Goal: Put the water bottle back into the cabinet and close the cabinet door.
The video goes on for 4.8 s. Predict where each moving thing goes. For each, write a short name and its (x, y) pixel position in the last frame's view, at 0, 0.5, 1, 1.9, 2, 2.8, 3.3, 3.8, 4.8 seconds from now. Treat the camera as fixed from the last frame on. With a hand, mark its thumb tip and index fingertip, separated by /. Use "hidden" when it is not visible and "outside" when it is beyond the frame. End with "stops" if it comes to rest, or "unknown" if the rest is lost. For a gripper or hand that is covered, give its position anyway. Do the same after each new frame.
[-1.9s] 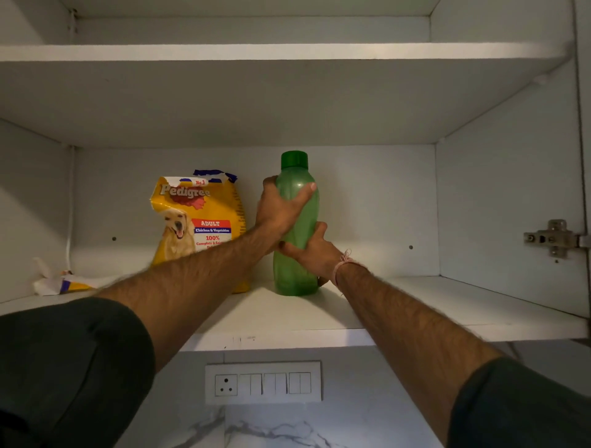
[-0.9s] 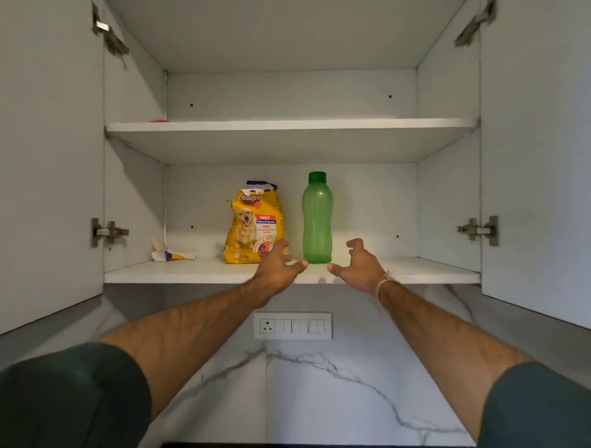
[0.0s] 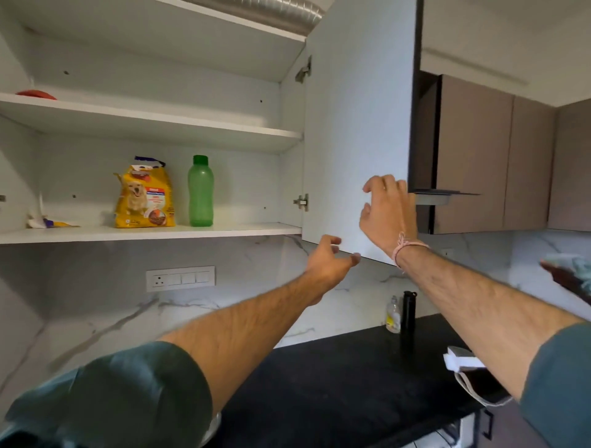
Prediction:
cabinet door with instruction sheet: (360, 125) (360, 131) (310, 140) (243, 161) (241, 162) (245, 167) (212, 148) stops
cabinet door labeled WS 19: outside outside outside outside outside outside outside outside (39, 117)
left hand: (358, 252)/(339, 239) (409, 250)/(374, 226) (290, 245)/(290, 240) (188, 233)/(174, 220) (187, 232)/(173, 220) (186, 236)/(167, 222) (103, 255)/(75, 252) outside (98, 288)/(90, 255)
right hand: (370, 208)/(368, 189) (389, 205)/(394, 216) (313, 243)/(299, 222) (234, 242)/(221, 216) (232, 242)/(219, 216) (226, 239)/(218, 215) (160, 238)/(158, 212) outside (110, 223)/(120, 185)

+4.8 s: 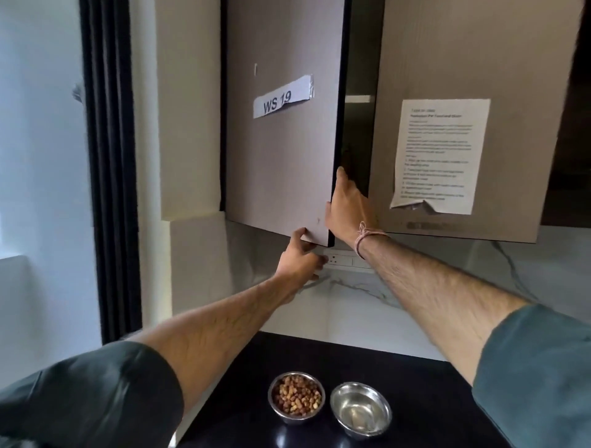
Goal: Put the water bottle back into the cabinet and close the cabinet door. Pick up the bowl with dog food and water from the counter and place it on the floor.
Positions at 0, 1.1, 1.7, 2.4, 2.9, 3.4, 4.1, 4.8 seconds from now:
cabinet door labeled WS 19: (282, 111) (294, 139) (292, 140) (253, 203) stops
steel bowl of dog food: (296, 396) (296, 396) (296, 396) (296, 396) (296, 396) (296, 398) (277, 408) outside
steel bowl of water: (361, 409) (361, 409) (361, 409) (361, 409) (361, 409) (361, 409) (353, 414) (274, 435)
left hand: (318, 261)/(311, 230) (350, 256)/(340, 217) (346, 258)/(337, 220) (299, 342)/(288, 325) (276, 399)/(264, 400) (279, 409)/(277, 407) (258, 425)/(255, 421) outside
right hand: (331, 203)/(341, 166) (366, 202)/(373, 182) (366, 213)/(370, 192) (377, 318)/(384, 303) (378, 418)/(397, 412) (379, 430)/(378, 424) (381, 432)/(375, 429) (309, 447)/(300, 442)

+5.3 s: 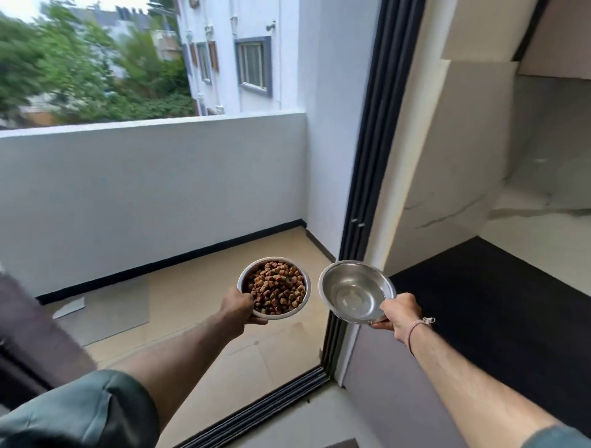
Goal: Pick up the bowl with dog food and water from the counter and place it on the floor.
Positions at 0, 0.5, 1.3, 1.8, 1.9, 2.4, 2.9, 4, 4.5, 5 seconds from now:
steel bowl of dog food: (274, 288) (211, 260) (183, 212) (179, 187) (179, 187) (182, 192) (194, 214) hidden (211, 284) (211, 289)
steel bowl of water: (357, 292) (284, 252) (241, 213) (224, 191) (223, 192) (220, 194) (223, 213) (233, 263) (236, 273) (236, 276)
left hand: (247, 302)/(253, 295) (185, 285)/(189, 278) (163, 237)/(163, 232) (162, 211)/(161, 206) (163, 210)/(162, 206) (168, 213)/(164, 210) (183, 233)/(179, 231) unknown
right hand: (387, 312)/(382, 308) (308, 262)/(306, 259) (259, 218)/(257, 218) (242, 197)/(238, 195) (239, 197)/(236, 196) (235, 199)/(232, 198) (237, 220)/(235, 218) (246, 269)/(245, 268) (248, 280)/(248, 279) (249, 283)/(249, 283)

